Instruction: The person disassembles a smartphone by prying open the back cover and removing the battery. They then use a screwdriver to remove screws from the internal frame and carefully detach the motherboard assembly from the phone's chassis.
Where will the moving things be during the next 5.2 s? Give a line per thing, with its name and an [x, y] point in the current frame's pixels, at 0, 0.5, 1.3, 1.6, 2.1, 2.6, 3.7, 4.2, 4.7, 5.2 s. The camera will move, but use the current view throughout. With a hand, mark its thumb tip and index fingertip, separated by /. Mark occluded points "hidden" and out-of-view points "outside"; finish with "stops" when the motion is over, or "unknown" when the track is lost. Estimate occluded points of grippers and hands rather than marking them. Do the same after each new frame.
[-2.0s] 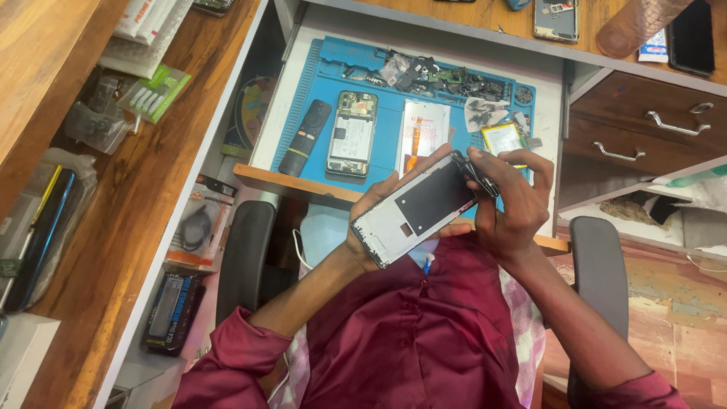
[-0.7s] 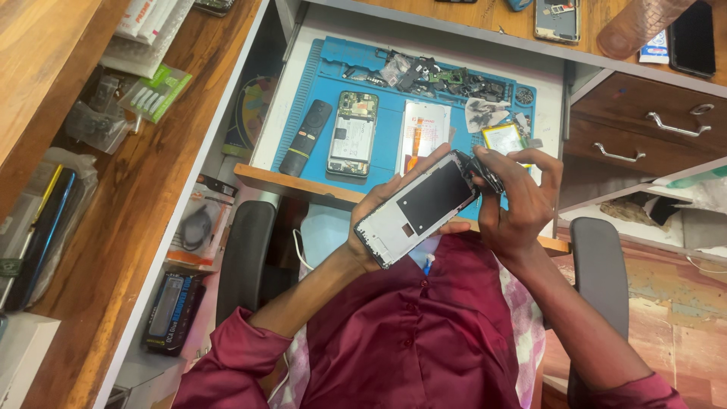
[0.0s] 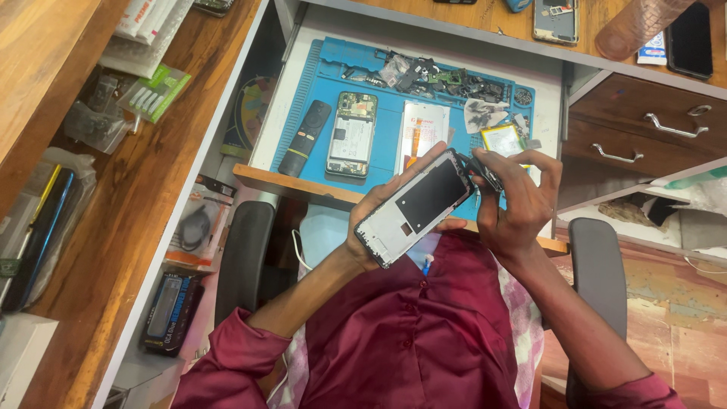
left hand: [394, 175]/[443, 147] [396, 176]/[445, 147] [390, 172]/[438, 143] [393, 175]/[440, 147] [395, 175]/[440, 147] [391, 173]/[438, 146] [380, 162]/[438, 142] [381, 164]/[436, 143] [382, 163]/[437, 141] [376, 161]/[432, 140]

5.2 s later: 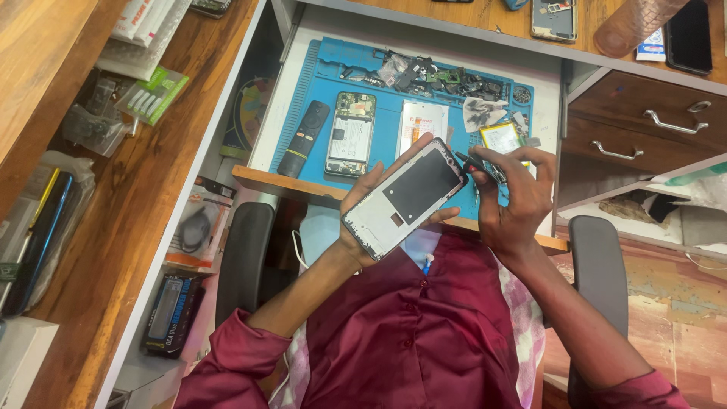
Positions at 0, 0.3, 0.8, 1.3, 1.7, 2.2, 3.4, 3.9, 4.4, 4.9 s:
silver phone mid-frame with black pad: [406, 199] [405, 199] [403, 203] [416, 214] [407, 207] [380, 181] [418, 219] stops
small black glue bottle with red label: [488, 172] [487, 172] [503, 142] [441, 162] [429, 152] [387, 121] [418, 156] [424, 162] stops
small black glue cap: hidden hidden hidden hidden hidden [455, 187] [458, 154] [468, 152] stops
left hand: [373, 160]/[429, 138] [376, 159]/[432, 138] [355, 159]/[417, 129] [391, 165]/[437, 149] [374, 158]/[435, 152] [351, 146]/[384, 114] [420, 197]/[418, 144] [418, 194]/[425, 149] [410, 194]/[428, 152] [412, 193]/[429, 153]
right hand: [475, 167]/[478, 149] [472, 168]/[477, 151] [518, 137]/[512, 119] [466, 167]/[455, 150] [452, 176]/[447, 150] [453, 191]/[451, 182] [466, 163]/[464, 144] stops

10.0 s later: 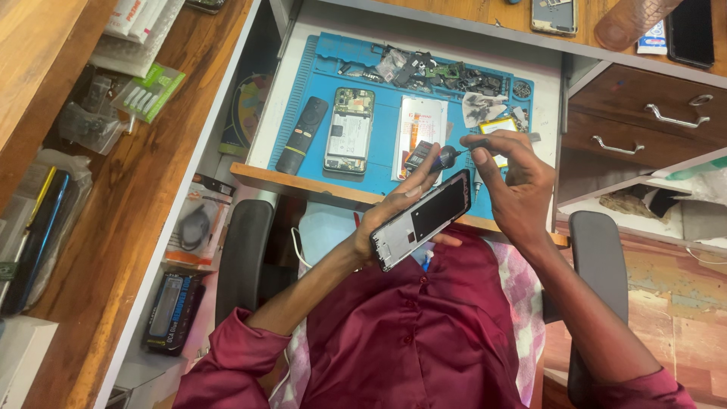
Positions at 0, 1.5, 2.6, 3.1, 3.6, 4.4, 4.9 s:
silver phone mid-frame with black pad: [421, 219] [422, 219] [425, 227] [408, 221] [391, 191] [344, 155] [345, 157]
small black glue bottle with red label: [427, 158] [428, 159] [450, 163] [461, 158] [537, 119] [520, 127] [520, 127]
small black glue cap: [477, 144] [475, 146] [475, 158] [459, 136] [484, 123] [525, 103] [525, 103]
left hand: [410, 191]/[435, 148] [414, 190]/[438, 150] [422, 203]/[448, 154] [363, 185]/[444, 162] [342, 168]/[394, 113] [299, 142]/[325, 83] [287, 138]/[312, 87]
right hand: [476, 154]/[473, 141] [469, 155]/[469, 141] [473, 168]/[474, 152] [442, 189]/[436, 147] [533, 128]/[538, 122] [487, 139]/[498, 123] [410, 165]/[458, 96]

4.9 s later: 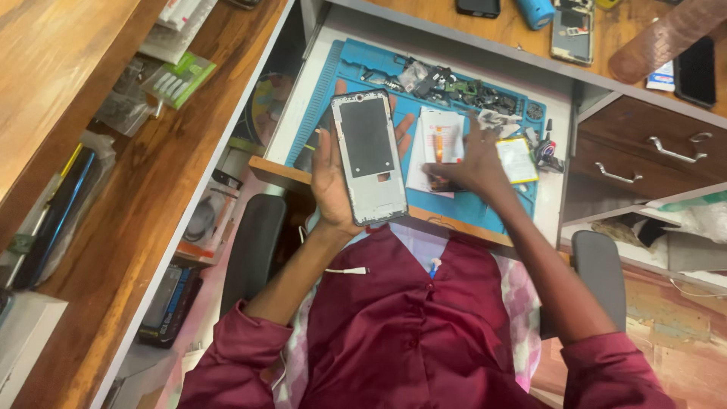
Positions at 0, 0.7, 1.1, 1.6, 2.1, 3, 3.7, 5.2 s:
silver phone mid-frame with black pad: [369, 157] [370, 159] [365, 151] [360, 150] [388, 172] [413, 187] [427, 202] [424, 205]
replacement phone screen with orange flex cable: [440, 150] [472, 100] [456, 192] [485, 185] [469, 183] [450, 187] [440, 200] [435, 200]
left hand: [317, 133]/[342, 85] [323, 125]/[355, 89] [319, 121]/[368, 98] [320, 129]/[357, 95] [370, 183]/[395, 112] [419, 204]/[405, 129] [434, 210]/[416, 151] [432, 215]/[418, 153]
right hand: [424, 171]/[476, 109] [493, 109]/[477, 100] [497, 188]/[447, 178] [530, 217]/[454, 195] [455, 233]/[497, 158] [448, 246]/[454, 185] [444, 249]/[443, 197] [442, 257]/[443, 199]

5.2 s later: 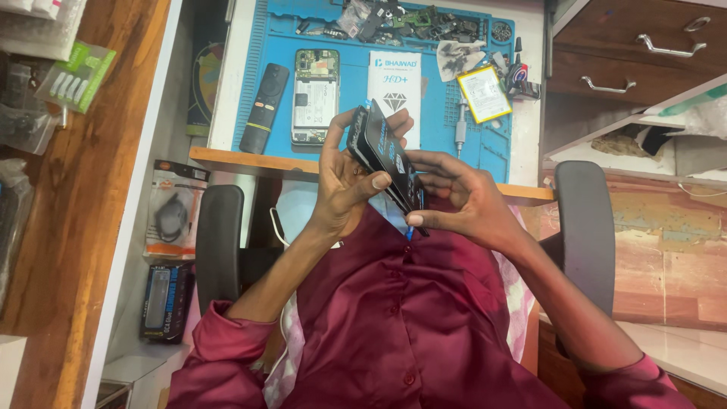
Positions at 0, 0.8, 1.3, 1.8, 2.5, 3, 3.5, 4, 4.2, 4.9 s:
silver phone mid-frame with black pad: [381, 167] [367, 165] [315, 137] [314, 136] [315, 138] [313, 140] [331, 134] [325, 138] [313, 126] [327, 126]
replacement phone screen with orange flex cable: [394, 159] [373, 156] [321, 128] [321, 127] [322, 129] [318, 132] [333, 131] [327, 135] [315, 123] [328, 123]
left hand: [389, 178]/[367, 107] [362, 174]/[359, 99] [286, 137]/[302, 69] [285, 132]/[301, 69] [285, 136]/[302, 72] [301, 152]/[306, 62] [298, 111]/[312, 77] [291, 114]/[309, 77] [263, 110]/[284, 68] [252, 98]/[277, 54]
right hand: [411, 221]/[405, 156] [397, 219]/[399, 149] [337, 194]/[346, 123] [340, 193]/[347, 118] [343, 195]/[348, 120] [347, 200]/[350, 127] [352, 178]/[365, 107] [351, 182]/[360, 106] [351, 185]/[369, 91] [387, 136]/[380, 128]

